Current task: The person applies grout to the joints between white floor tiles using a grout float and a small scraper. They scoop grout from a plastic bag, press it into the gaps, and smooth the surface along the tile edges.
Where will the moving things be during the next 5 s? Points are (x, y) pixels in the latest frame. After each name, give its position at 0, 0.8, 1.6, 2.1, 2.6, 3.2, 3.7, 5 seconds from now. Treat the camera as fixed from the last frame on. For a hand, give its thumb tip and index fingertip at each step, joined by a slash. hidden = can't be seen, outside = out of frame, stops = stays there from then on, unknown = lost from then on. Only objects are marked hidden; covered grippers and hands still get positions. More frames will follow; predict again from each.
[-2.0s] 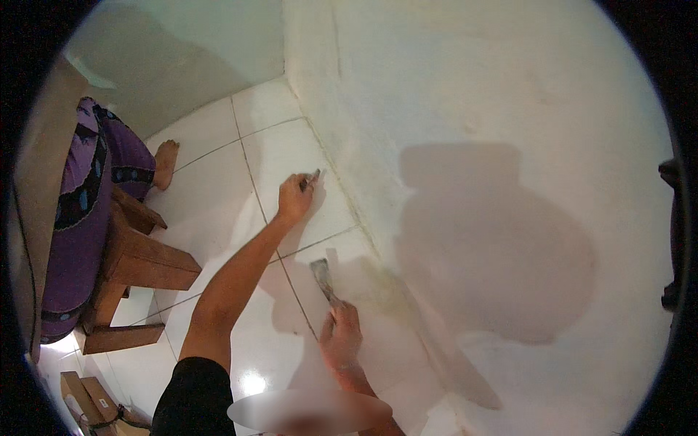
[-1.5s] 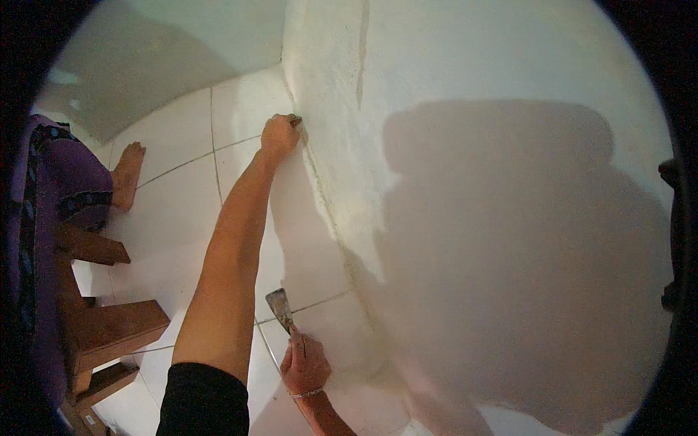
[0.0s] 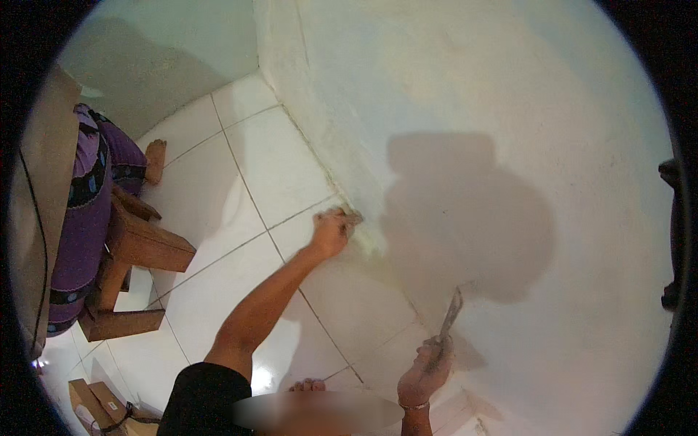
putty knife with wooden handle: (445, 329) (446, 352) (428, 347) (424, 352) (424, 353) (415, 345) (406, 306) (442, 431)
small narrow scraper with dark handle: (349, 219) (334, 212) (287, 223) (298, 236) (342, 290) (379, 308) (361, 253) (395, 360)
left hand: (344, 228)/(353, 220) (330, 224)/(339, 208) (287, 232)/(291, 214) (296, 240)/(299, 227) (335, 292)/(343, 282) (371, 311)/(386, 308) (358, 258)/(363, 250) (389, 371)/(397, 355)
right hand: (428, 347)/(438, 335) (433, 363)/(444, 349) (427, 357)/(429, 350) (423, 362)/(426, 354) (423, 363)/(425, 356) (416, 357)/(420, 347) (408, 320)/(407, 308) outside/(443, 432)

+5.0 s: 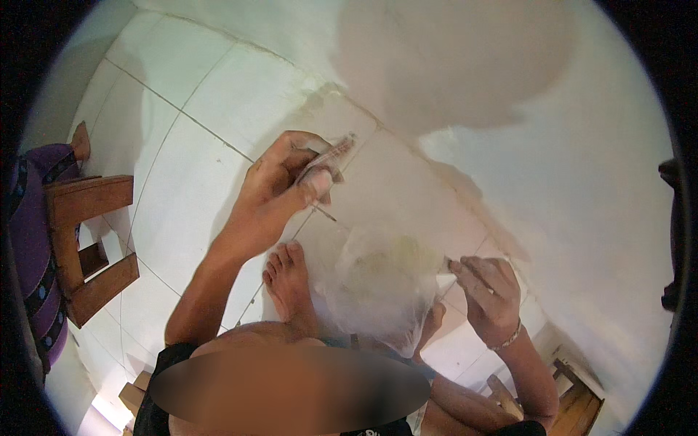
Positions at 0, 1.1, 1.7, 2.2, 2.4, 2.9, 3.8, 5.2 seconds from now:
putty knife with wooden handle: (454, 266) (403, 277) (379, 141) (379, 134) (377, 132) (379, 135) (362, 117) (370, 161)
small narrow scraper with dark handle: (328, 158) (357, 242) (208, 143) (264, 66) (280, 70) (275, 76) (277, 88) (280, 118)
left hand: (324, 175)/(330, 151) (348, 243)/(355, 231) (215, 150)/(217, 145) (260, 76)/(263, 65) (275, 79)/(283, 67) (269, 87)/(275, 72) (277, 99)/(275, 81) (282, 124)/(276, 118)
right hand: (464, 289)/(455, 267) (414, 288)/(417, 277) (392, 157)/(394, 146) (385, 152)/(379, 133) (385, 151)/(378, 129) (387, 156)/(378, 133) (378, 138)/(364, 120) (380, 175)/(378, 162)

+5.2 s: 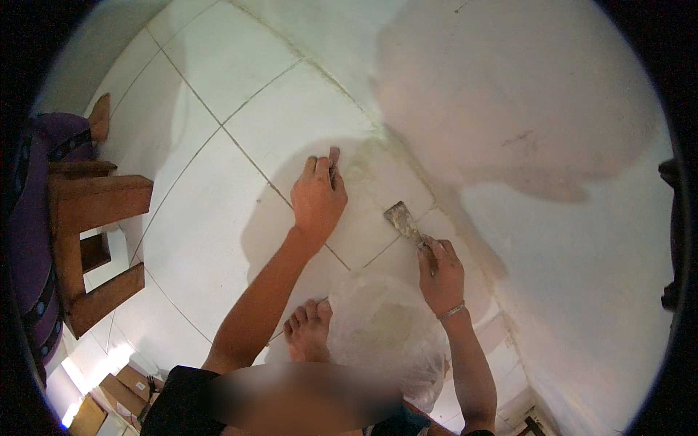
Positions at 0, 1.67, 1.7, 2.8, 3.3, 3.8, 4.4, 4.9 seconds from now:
putty knife with wooden handle: (417, 238) (479, 293) (474, 278) (373, 181) (377, 178) (401, 198) (462, 356) (424, 239)
small narrow scraper with dark handle: (333, 166) (312, 145) (313, 140) (323, 115) stops
left hand: (333, 173)/(329, 164) (319, 150)/(315, 140) (320, 144)/(317, 133) (324, 120)/(321, 112) stops
right hand: (423, 254)/(424, 240) (475, 313)/(477, 297) (477, 294)/(480, 278) (388, 164)/(388, 166) (393, 161)/(394, 164) (417, 170)/(410, 176) (445, 361)/(448, 359) (433, 205)/(429, 215)

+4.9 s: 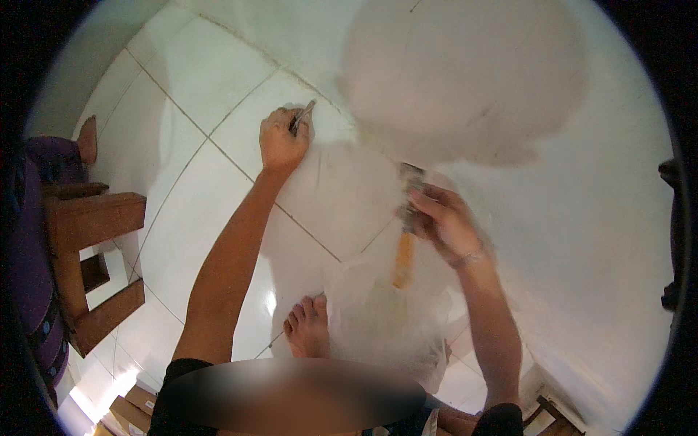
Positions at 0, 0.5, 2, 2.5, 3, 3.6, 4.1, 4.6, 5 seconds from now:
putty knife with wooden handle: (408, 223) (337, 168) (472, 289) (439, 232) (325, 163) (339, 159) (356, 167) (448, 317) (415, 210)
right hand: (413, 190)/(410, 201) (352, 148)/(350, 152) (474, 274)/(467, 279) (434, 207)/(436, 209) (342, 144)/(340, 146) (353, 141)/(352, 142) (369, 137)/(363, 144) (436, 326)/(439, 316) (401, 215)/(404, 201)

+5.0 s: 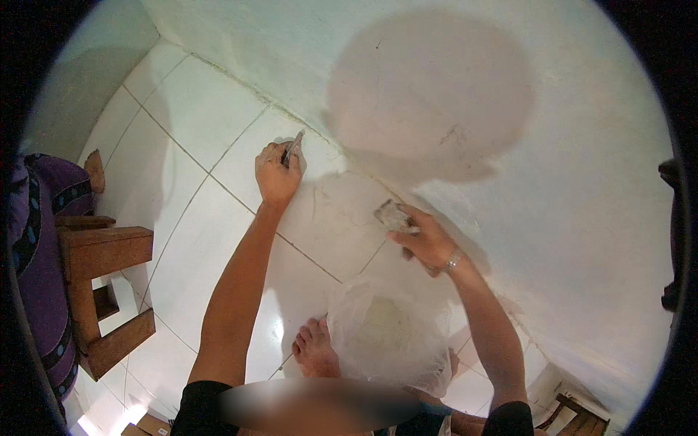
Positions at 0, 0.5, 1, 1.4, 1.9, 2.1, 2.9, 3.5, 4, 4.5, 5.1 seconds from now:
putty knife with wooden handle: (408, 228) (406, 214) (400, 210) (399, 211) (405, 215) (404, 189) (393, 172) (393, 175) (394, 178) (383, 169) (383, 169)
small narrow scraper with dark handle: (292, 148) (300, 142) (311, 137) (325, 141) (305, 133) (291, 134) stops
left hand: (293, 154)/(288, 147) (299, 151)/(295, 139) (305, 141)/(310, 133) (316, 147)/(327, 139) (301, 145)/(307, 130) (290, 145)/(293, 129) stops
right hand: (394, 234)/(397, 221) (402, 222)/(403, 203) (396, 220)/(394, 200) (401, 224)/(398, 201) (414, 215)/(418, 198) (405, 194)/(415, 181) (387, 178)/(389, 176) (390, 182)/(389, 178) (393, 185)/(396, 185) (379, 177)/(377, 172) (381, 182)/(379, 175)

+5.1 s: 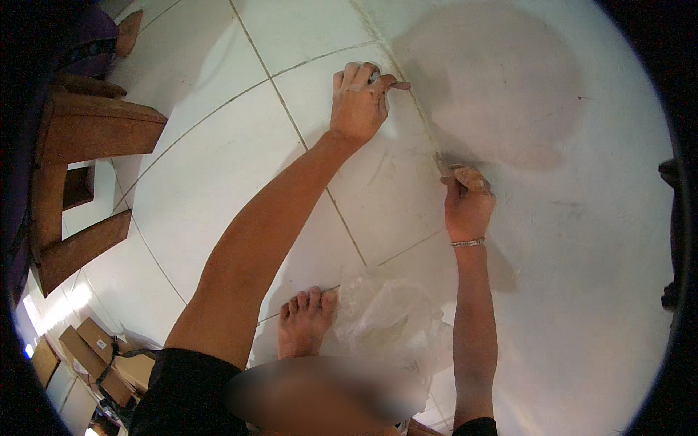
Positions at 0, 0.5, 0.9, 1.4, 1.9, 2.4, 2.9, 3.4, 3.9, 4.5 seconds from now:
putty knife with wooden handle: (458, 171) (459, 187) (456, 165) (449, 151) (450, 136) (437, 127) (460, 143) (443, 121) (483, 208) (457, 253)
right hand: (449, 181)/(451, 174) (453, 194)/(455, 188) (450, 170)/(451, 169) (443, 157)/(445, 151) (439, 142)/(441, 138) (430, 131)/(435, 127) (448, 149)/(451, 144) (432, 127)/(438, 124) (474, 202)/(475, 209) (490, 270)/(472, 260)

